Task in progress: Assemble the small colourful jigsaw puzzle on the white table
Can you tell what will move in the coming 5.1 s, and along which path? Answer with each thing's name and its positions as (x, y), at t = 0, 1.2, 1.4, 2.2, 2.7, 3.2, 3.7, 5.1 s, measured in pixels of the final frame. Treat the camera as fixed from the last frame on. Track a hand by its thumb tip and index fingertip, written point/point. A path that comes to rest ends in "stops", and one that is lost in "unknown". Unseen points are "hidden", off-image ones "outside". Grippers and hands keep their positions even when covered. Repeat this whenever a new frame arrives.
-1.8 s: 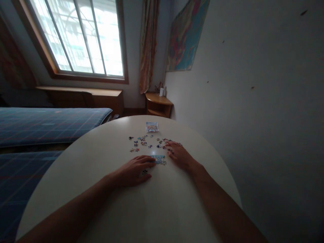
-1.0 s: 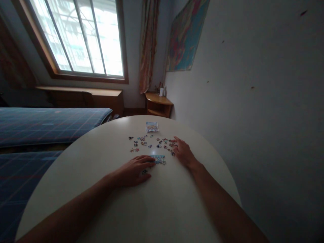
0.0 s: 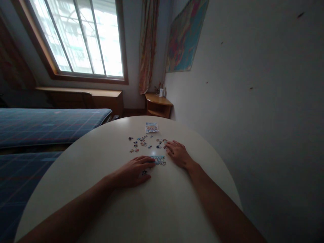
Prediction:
light blue jigsaw piece: hidden (168, 149) (170, 151) (170, 154) (168, 159) (164, 158) stops
right hand: (167, 150)/(165, 145) (169, 151)/(165, 149) (171, 153)/(167, 148) (171, 155)/(170, 154) (170, 160)/(169, 159) (165, 159)/(163, 159) (165, 158)/(162, 159) (166, 162)/(165, 159)

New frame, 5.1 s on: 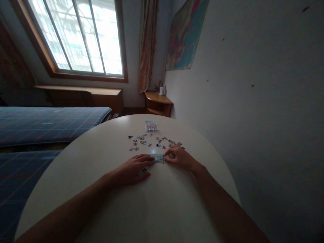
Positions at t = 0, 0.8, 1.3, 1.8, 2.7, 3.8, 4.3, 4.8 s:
left hand: (148, 174)/(156, 164) (149, 175)/(157, 164) (149, 174)/(156, 164) (149, 174)/(156, 164) (143, 160)/(146, 159) (145, 161)/(149, 159) stops
right hand: (165, 160)/(165, 157) (164, 158)/(161, 158) (165, 157)/(162, 158) (168, 157)/(164, 158) (162, 162)/(160, 153) (158, 158)/(157, 149) (158, 158)/(159, 147) (154, 156)/(154, 147)

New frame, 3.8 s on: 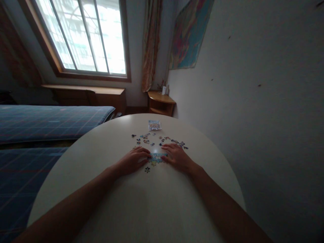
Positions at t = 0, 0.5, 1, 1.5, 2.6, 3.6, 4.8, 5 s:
dark blue jigsaw piece: (160, 144) (160, 144) (160, 145) (169, 151) (172, 156) (160, 159) (163, 158) (163, 158)
left hand: (148, 160)/(152, 158) (148, 160)/(152, 158) (148, 160)/(152, 158) (148, 160)/(152, 159) (147, 160)/(152, 158) (148, 161)/(152, 158) (152, 168)/(158, 159) (152, 168)/(158, 159)
right hand: (161, 158)/(160, 149) (161, 157)/(162, 146) (158, 155)/(157, 146) (173, 153)/(169, 153) (174, 157)/(173, 157) (160, 159)/(161, 157) (164, 163)/(162, 156) (164, 164)/(162, 156)

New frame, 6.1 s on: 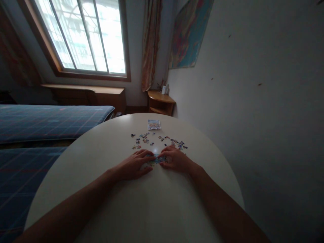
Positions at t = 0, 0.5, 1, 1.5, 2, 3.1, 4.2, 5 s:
left hand: (152, 169)/(157, 160) (152, 169)/(158, 159) (152, 169)/(158, 159) (151, 170)/(158, 159) (145, 159)/(150, 153) (140, 150)/(142, 148) (139, 150)/(140, 143) (142, 151)/(144, 142)

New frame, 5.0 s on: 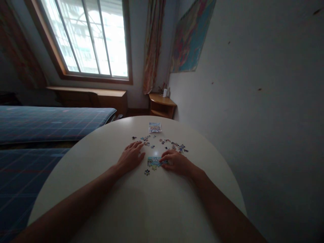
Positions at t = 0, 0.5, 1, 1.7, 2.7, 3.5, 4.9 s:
pale multicoloured jigsaw piece: (154, 136) (155, 136) (155, 148) (144, 154) (143, 159) (146, 158) (147, 157)
left hand: (143, 153)/(145, 145) (156, 142)/(157, 139) (154, 153)/(157, 154) (141, 156)/(145, 157) (141, 159)/(142, 161) (146, 155)/(146, 158) (146, 157)/(148, 158)
right hand: (163, 166)/(160, 163) (163, 166)/(159, 163) (163, 166)/(159, 163) (164, 166)/(161, 163) (164, 162)/(160, 159) (163, 162)/(160, 160) (154, 168)/(152, 157)

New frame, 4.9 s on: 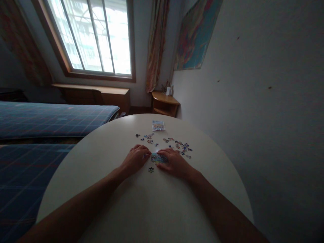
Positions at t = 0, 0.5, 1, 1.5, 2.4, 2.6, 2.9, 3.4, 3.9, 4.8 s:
left hand: (149, 155)/(151, 156) (150, 154)/(153, 153) (152, 153)/(153, 152) (152, 153)/(155, 152) (152, 156)/(153, 149) (151, 156)/(152, 147) (152, 156)/(152, 147) (150, 156)/(153, 149) (145, 151)/(146, 144) (145, 158)/(147, 157)
right hand: (158, 166)/(156, 155) (156, 166)/(154, 156) (156, 166)/(153, 156) (157, 166)/(153, 158) (157, 166)/(155, 160) (157, 166)/(154, 161) (157, 166)/(155, 161) (157, 166)/(156, 158) (157, 167)/(153, 155) (156, 166)/(153, 156)

